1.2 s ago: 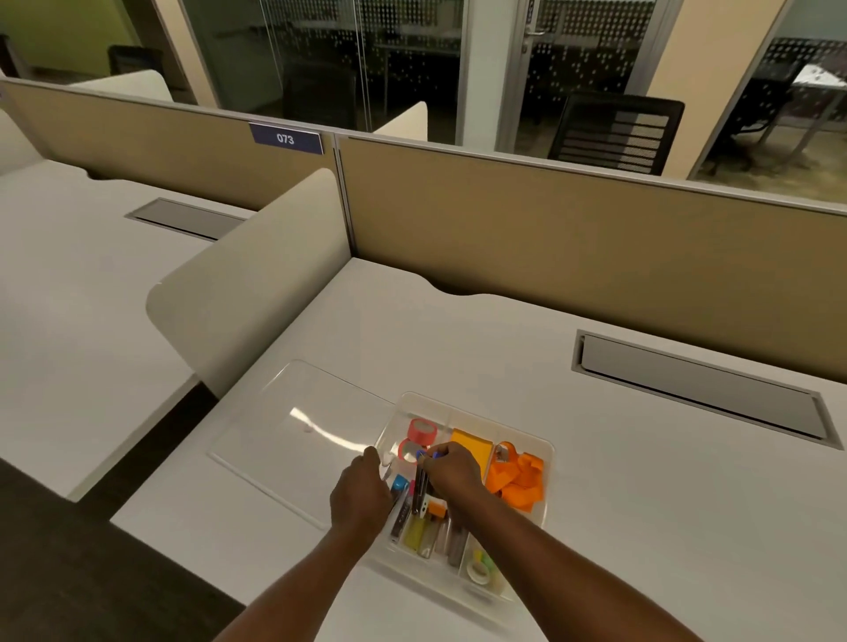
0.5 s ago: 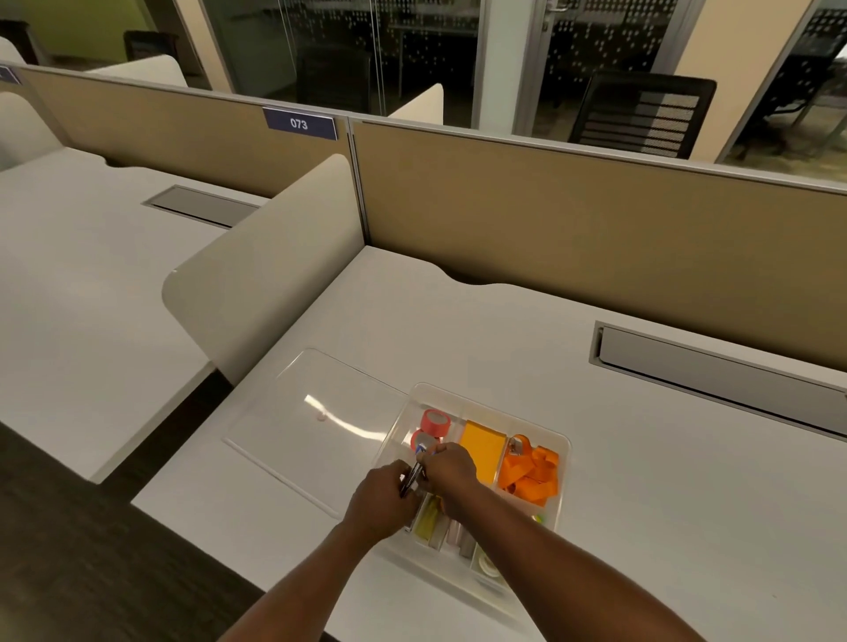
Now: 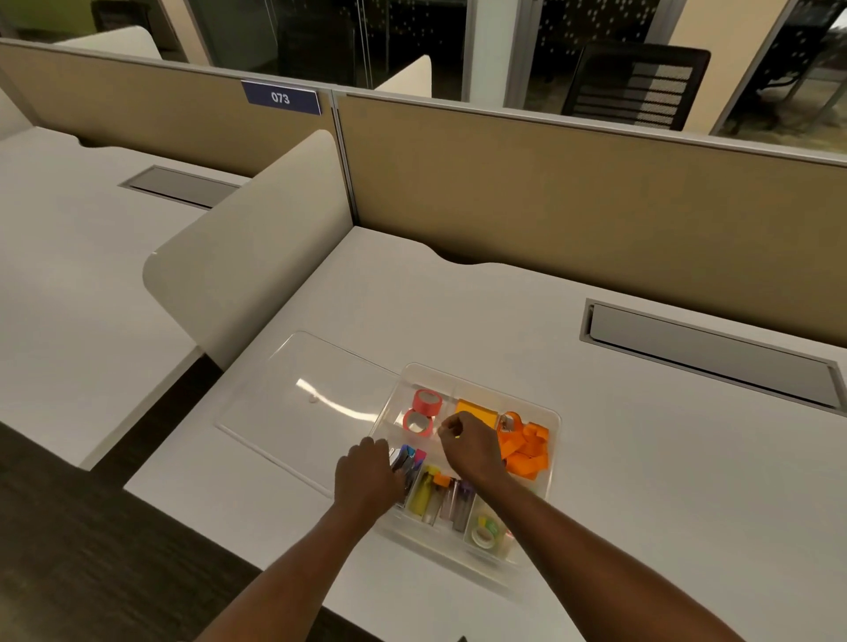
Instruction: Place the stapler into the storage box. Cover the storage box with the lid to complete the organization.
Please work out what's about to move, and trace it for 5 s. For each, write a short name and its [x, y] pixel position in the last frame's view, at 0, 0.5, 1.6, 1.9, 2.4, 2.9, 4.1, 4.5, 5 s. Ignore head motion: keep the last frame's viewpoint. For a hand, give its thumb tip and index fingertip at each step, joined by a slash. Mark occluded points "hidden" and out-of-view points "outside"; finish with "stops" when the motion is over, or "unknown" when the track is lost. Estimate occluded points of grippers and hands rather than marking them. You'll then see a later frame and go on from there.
small metal stapler: [398, 461] [446, 477] stops
clear storage box with stationery: [461, 473] [468, 473] [517, 481] [517, 478] [516, 485] stops
clear plastic lid: [312, 412] [312, 412] [318, 411] [320, 407] [539, 292] [585, 349] [533, 471] stops
left hand: [404, 462]/[384, 451] [404, 448]/[379, 440] [366, 455]/[369, 453] [382, 434]/[383, 427] [508, 336]/[498, 333] [500, 347]/[500, 330] [433, 448]/[434, 440] [433, 444]/[434, 460] [442, 439]/[434, 420]
right hand: [448, 424]/[449, 424] [550, 454]/[579, 431] [616, 485]/[628, 472] [613, 486]/[626, 472] [588, 407]/[613, 394] [649, 401]/[664, 407] [620, 530]/[623, 521] [625, 524]/[607, 533] [615, 506]/[636, 492]

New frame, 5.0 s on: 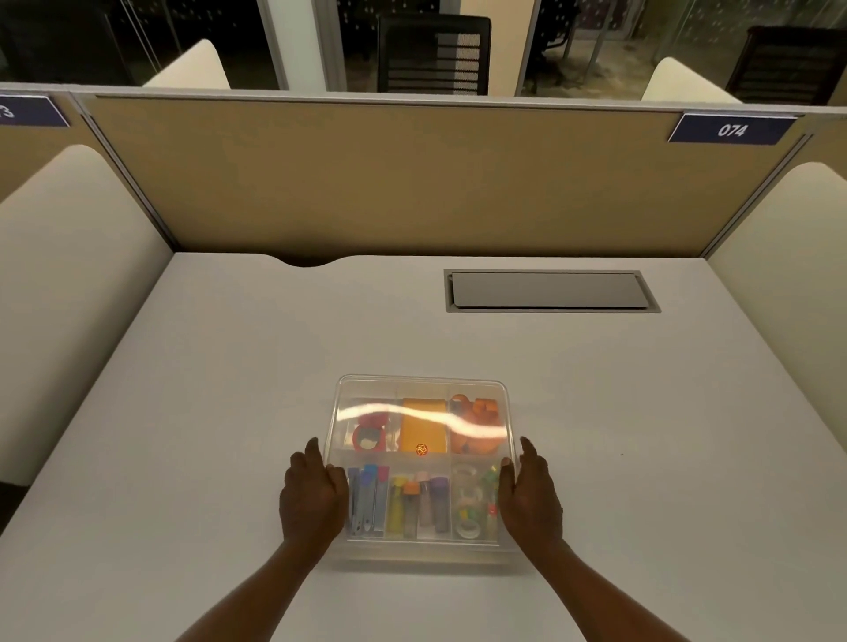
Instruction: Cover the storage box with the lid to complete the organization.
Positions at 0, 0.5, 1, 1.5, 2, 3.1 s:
clear storage box with stationery: [422, 474] [422, 474] [422, 474] [422, 474] [422, 474] [259, 456]
clear plastic lid: [422, 458] [422, 460] [421, 457] [423, 456] [420, 458] [249, 445]
left hand: [331, 464]/[319, 445] [383, 406]/[364, 369] [386, 411]/[368, 370] [401, 468]/[368, 419] [412, 505]/[375, 446] [297, 486]/[267, 443]
right hand: [507, 461]/[522, 440] [471, 411]/[492, 374] [459, 417]/[480, 376] [465, 466]/[490, 419] [463, 489]/[496, 436] [313, 478]/[332, 419]

